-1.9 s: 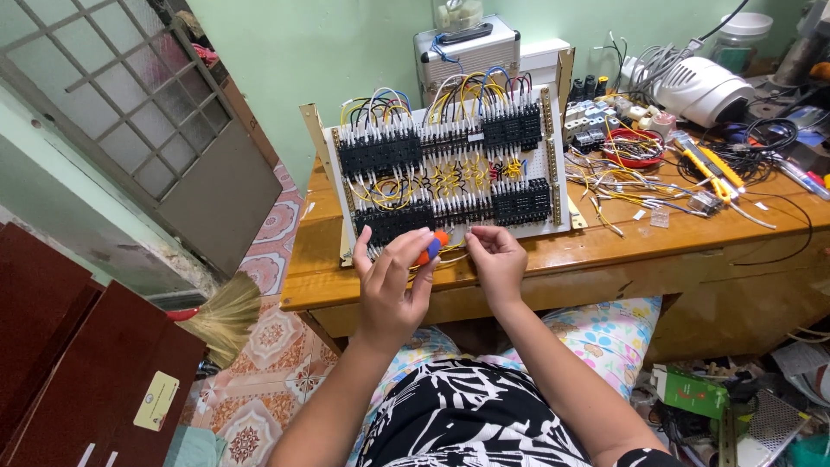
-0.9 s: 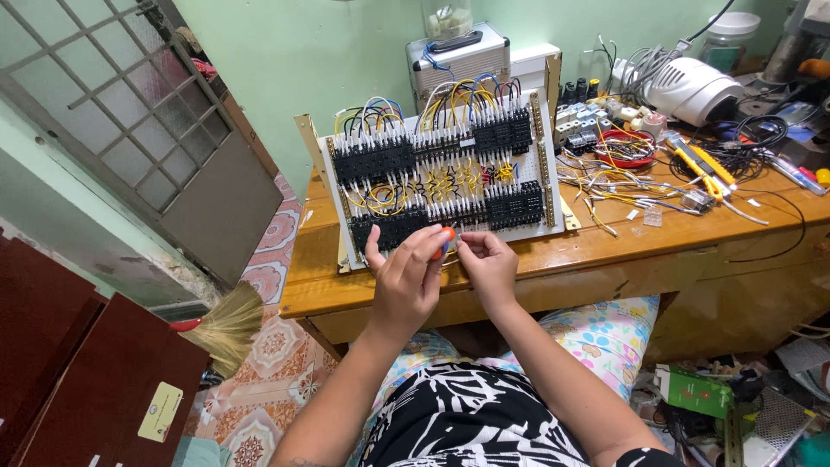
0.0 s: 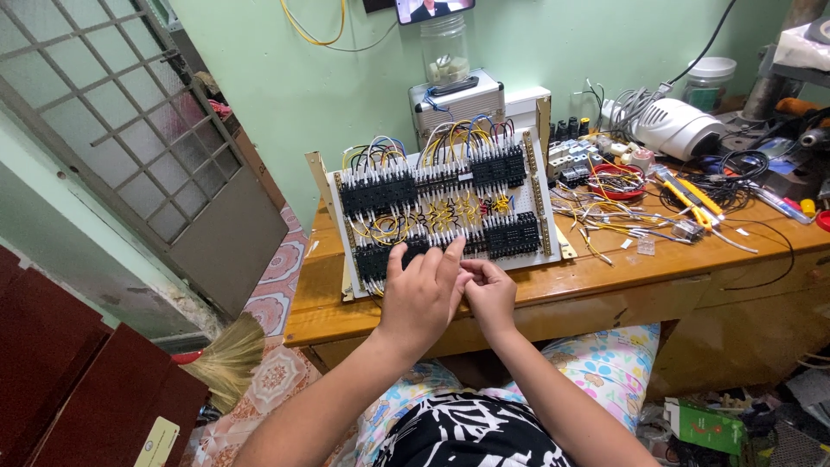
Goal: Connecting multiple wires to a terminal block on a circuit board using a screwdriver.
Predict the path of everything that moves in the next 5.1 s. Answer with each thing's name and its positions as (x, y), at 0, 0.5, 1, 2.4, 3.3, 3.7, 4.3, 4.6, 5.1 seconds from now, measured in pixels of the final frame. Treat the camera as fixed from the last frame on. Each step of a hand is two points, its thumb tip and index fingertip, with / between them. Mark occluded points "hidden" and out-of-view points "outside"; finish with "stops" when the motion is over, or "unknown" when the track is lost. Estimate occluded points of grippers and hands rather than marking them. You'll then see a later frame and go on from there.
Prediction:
left hand: (465, 274)/(462, 241) (463, 271)/(454, 235) (453, 272)/(463, 231) (458, 277)/(452, 248) (456, 279)/(455, 242) (464, 281)/(464, 247) (465, 288)/(474, 269) (474, 289)/(467, 262) (469, 287)/(471, 260)
right hand: (459, 271)/(459, 263) (461, 271)/(462, 262) (458, 271)/(460, 264) (458, 270)/(465, 265) (459, 265)/(478, 267) (461, 265)/(473, 262) (463, 262)/(476, 255) (464, 259)/(473, 255) (463, 260)/(469, 258)

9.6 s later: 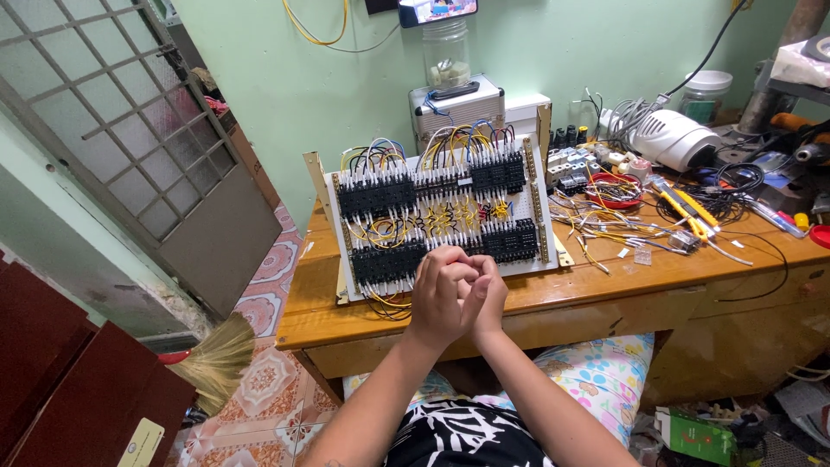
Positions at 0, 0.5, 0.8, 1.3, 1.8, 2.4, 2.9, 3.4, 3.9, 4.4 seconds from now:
orange and blue screwdriver: (458, 270) (462, 275) (467, 275) (458, 267) (457, 264) (456, 263) (457, 263) (457, 264) (435, 258) (412, 251)
left hand: (486, 281)/(471, 274) (473, 278)/(465, 258) (482, 276)/(475, 259) (479, 286)/(478, 271) (473, 286)/(474, 276) (469, 288)/(472, 273) (469, 288)/(471, 272) (469, 291)/(473, 276) (468, 286)/(475, 268) (403, 272)/(397, 256)

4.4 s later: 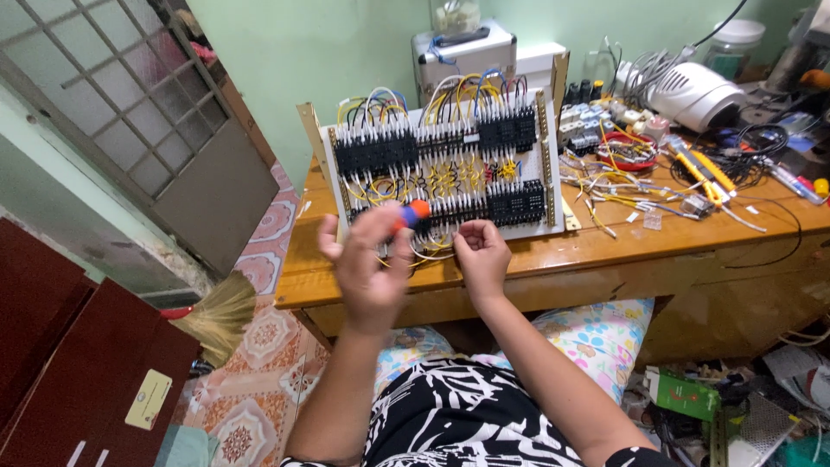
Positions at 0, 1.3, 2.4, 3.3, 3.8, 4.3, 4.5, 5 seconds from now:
orange and blue screwdriver: (416, 211) (269, 222) (286, 244) (290, 241) stops
left hand: (407, 234)/(400, 217) (266, 245)/(280, 239) (310, 251)/(303, 241) (313, 251)/(306, 239) stops
right hand: (456, 236)/(463, 228) (433, 246)/(435, 248) (433, 245)/(432, 241) (433, 249)/(433, 241) (547, 214)/(540, 221) (579, 158)/(587, 154) stops

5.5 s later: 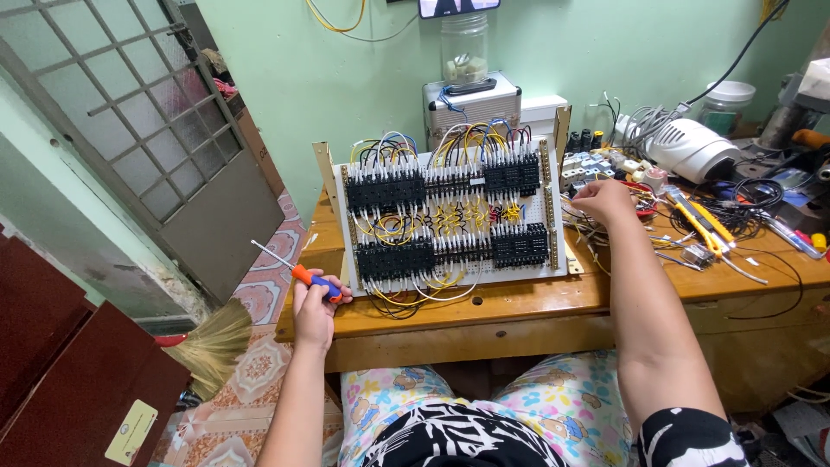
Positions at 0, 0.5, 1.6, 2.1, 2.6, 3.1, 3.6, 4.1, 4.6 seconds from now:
short dark wire: (577, 201) (604, 144) (678, 98) (627, 63) (603, 155) hidden hidden hidden hidden
short yellow wire: hidden hidden hidden hidden hidden (568, 191) (604, 98) (642, 158) hidden
right hand: (569, 202)/(573, 199) (601, 149)/(603, 145) (704, 85)/(704, 84) (633, 63)/(626, 61) (599, 156)/(597, 151) (554, 189)/(558, 184) (606, 117)/(608, 106) (645, 173)/(641, 140) (581, 202)/(589, 203)

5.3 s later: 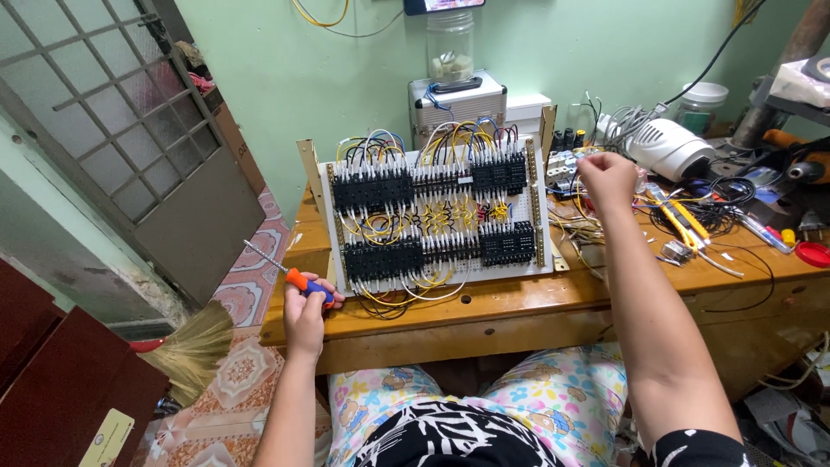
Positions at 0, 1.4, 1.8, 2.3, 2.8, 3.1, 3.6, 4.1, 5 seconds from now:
orange and blue screwdriver: (297, 279) (324, 305) (326, 323) (350, 314) (360, 309) (381, 299) stops
short black wire: (577, 188) (362, 288) (371, 301) (403, 300) (423, 306) (417, 310) (407, 306) (407, 301) (407, 311)
left hand: (322, 293)/(313, 278) (367, 291)/(353, 274) (354, 302)/(355, 298) (386, 302)/(380, 291) (393, 299)/(366, 276) (407, 292)/(372, 266) (408, 295)/(379, 265) (411, 309)/(411, 278) (407, 307)/(402, 316)
right hand: (575, 165)/(579, 162) (381, 294)/(364, 283) (389, 317)/(370, 305) (431, 306)/(421, 303) (459, 296)/(454, 296) (447, 317)/(423, 298) (411, 309)/(407, 310) (405, 326)/(412, 326) (408, 319)/(409, 320)

